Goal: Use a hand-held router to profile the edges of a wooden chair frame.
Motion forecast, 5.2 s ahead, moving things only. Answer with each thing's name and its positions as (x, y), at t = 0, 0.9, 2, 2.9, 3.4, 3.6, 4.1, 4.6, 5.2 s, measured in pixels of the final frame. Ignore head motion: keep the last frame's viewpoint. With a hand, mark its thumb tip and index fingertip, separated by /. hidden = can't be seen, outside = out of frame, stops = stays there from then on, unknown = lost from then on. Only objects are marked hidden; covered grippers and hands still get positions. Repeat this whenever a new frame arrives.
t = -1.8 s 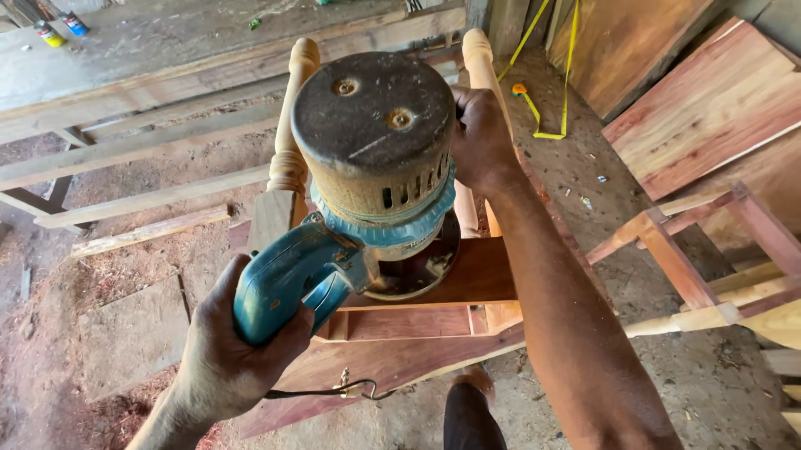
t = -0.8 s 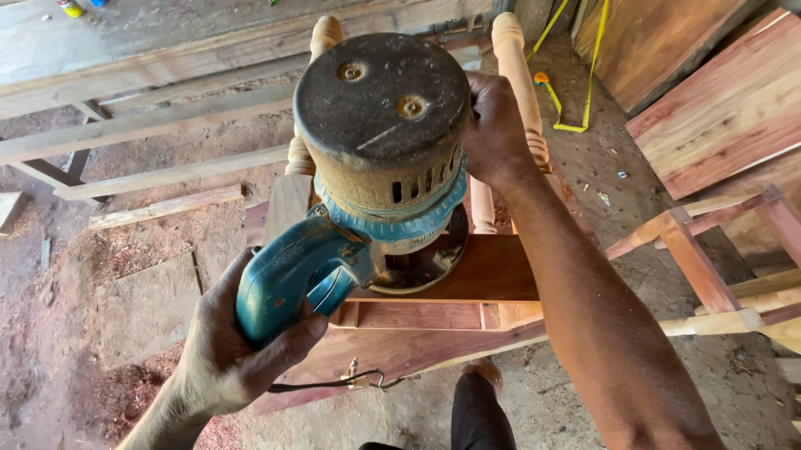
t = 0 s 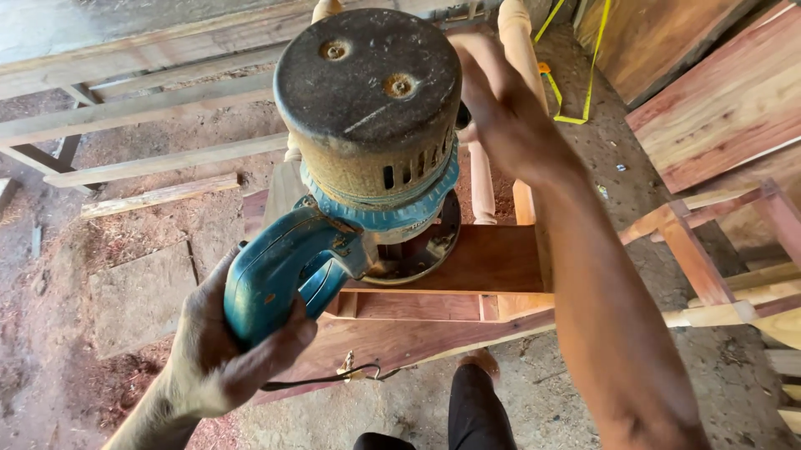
blue hand-held router: (360, 183) (336, 180) (283, 178) (260, 216) (288, 167) (288, 156) (287, 143) stops
left hand: (297, 329)/(296, 282) (286, 317)/(278, 260) (243, 316)/(232, 262) (228, 321)/(227, 246) (249, 289)/(228, 214) (254, 274)/(238, 219) (253, 263)/(238, 211) (252, 255)/(236, 214) (251, 248)/(242, 197)
right hand: (457, 65)/(459, 33) (525, 266)/(507, 213) (530, 262)/(494, 205) (482, 308)/(495, 215) (476, 286)/(475, 205) (469, 276)/(475, 198) (479, 273)/(483, 197) (482, 275)/(477, 193) (479, 273)/(480, 200)

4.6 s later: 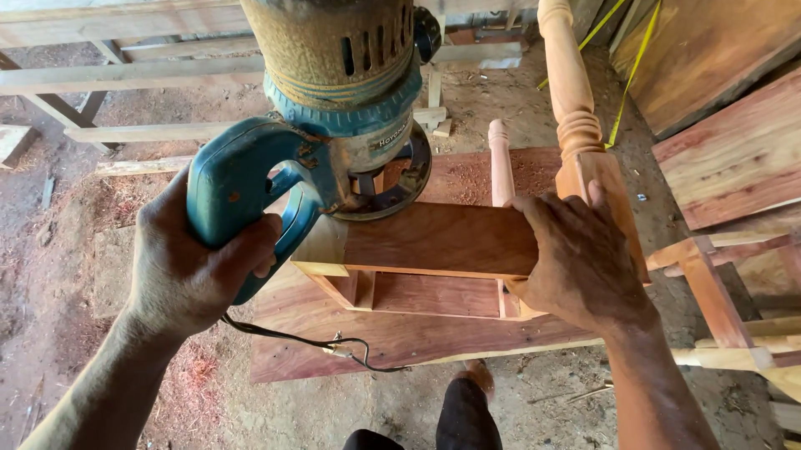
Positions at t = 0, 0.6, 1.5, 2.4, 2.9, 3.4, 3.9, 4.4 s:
blue hand-held router: (328, 110) (332, 107) (342, 103) (336, 98) (171, 79) (259, 130) (273, 135) (272, 126)
left hand: (271, 225)/(261, 180) (271, 218)/(270, 162) (284, 214)/(284, 161) (299, 212)/(290, 174) (186, 231)/(149, 165) (252, 267)/(236, 235) (255, 268)/(243, 222) (266, 252)/(238, 193)
right hand: (504, 287)/(513, 200) (501, 285)/(514, 208) (511, 291)/(514, 213) (523, 281)/(515, 219) (508, 285)/(519, 210) (511, 287)/(524, 209) (506, 292)/(522, 212) (508, 293)/(528, 207)

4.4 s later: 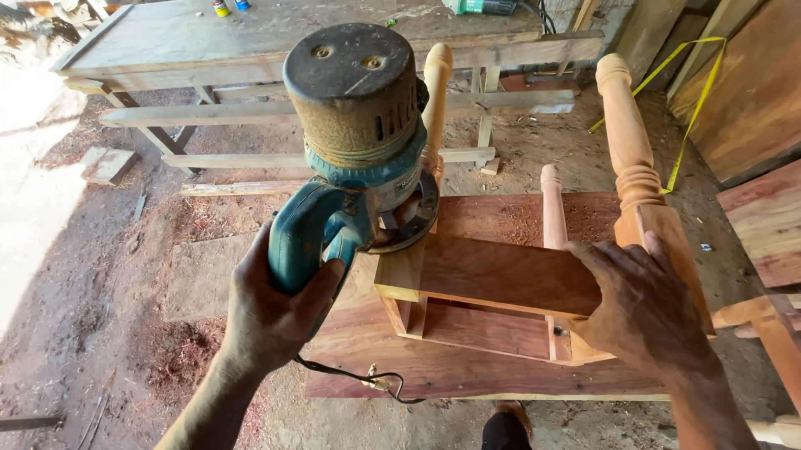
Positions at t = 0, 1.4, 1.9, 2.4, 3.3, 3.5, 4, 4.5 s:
blue hand-held router: (353, 155) (365, 140) (371, 139) (373, 141) (364, 152) (365, 153) (361, 168) (351, 189)
left hand: (337, 261)/(319, 209) (341, 243)/(327, 204) (348, 240)/(336, 201) (349, 245)/(344, 192) (345, 259)/(341, 201) (346, 263)/(341, 206) (341, 280)/(332, 225) (330, 306)/(323, 246)
right hand: (553, 324)/(577, 240) (572, 328)/(579, 249) (576, 328)/(583, 247) (546, 341)/(573, 252) (535, 332)/(550, 239) (533, 328)/(555, 243) (519, 324)/(550, 239) (518, 317)/(546, 240)

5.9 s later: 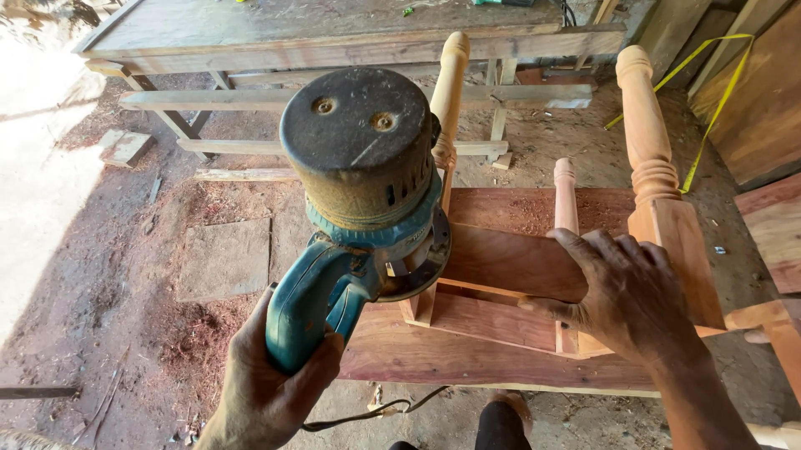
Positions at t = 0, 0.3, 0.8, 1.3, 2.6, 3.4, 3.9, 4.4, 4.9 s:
blue hand-held router: (358, 215) (358, 224) (358, 235) (357, 244) (357, 247) (360, 232) (366, 212) (373, 192) (375, 173)
left hand: (335, 342)/(327, 289) (332, 351)/(324, 301) (332, 363)/(323, 330) (331, 368)/(317, 331) (331, 373)/(319, 337) (333, 367)/(321, 329) (333, 339)/(327, 301) (345, 313)/(339, 263) (350, 277)/(337, 209)

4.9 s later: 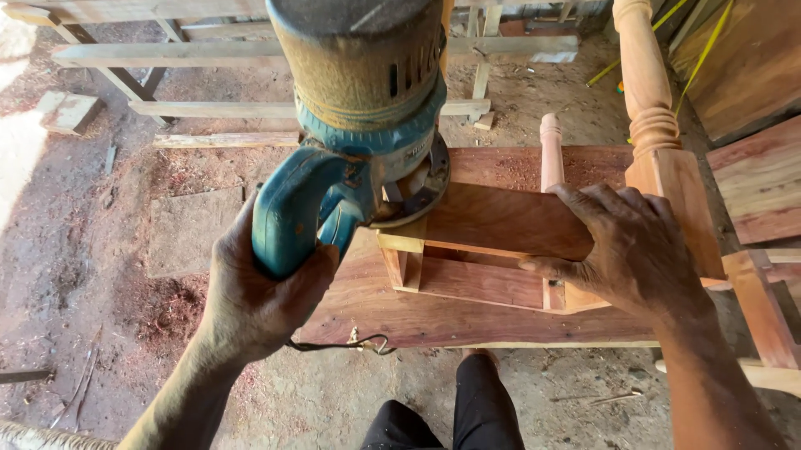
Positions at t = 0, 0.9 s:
blue hand-held router: (358, 122) (374, 77)
left hand: (334, 239)/(316, 164) (347, 198)/(341, 140)

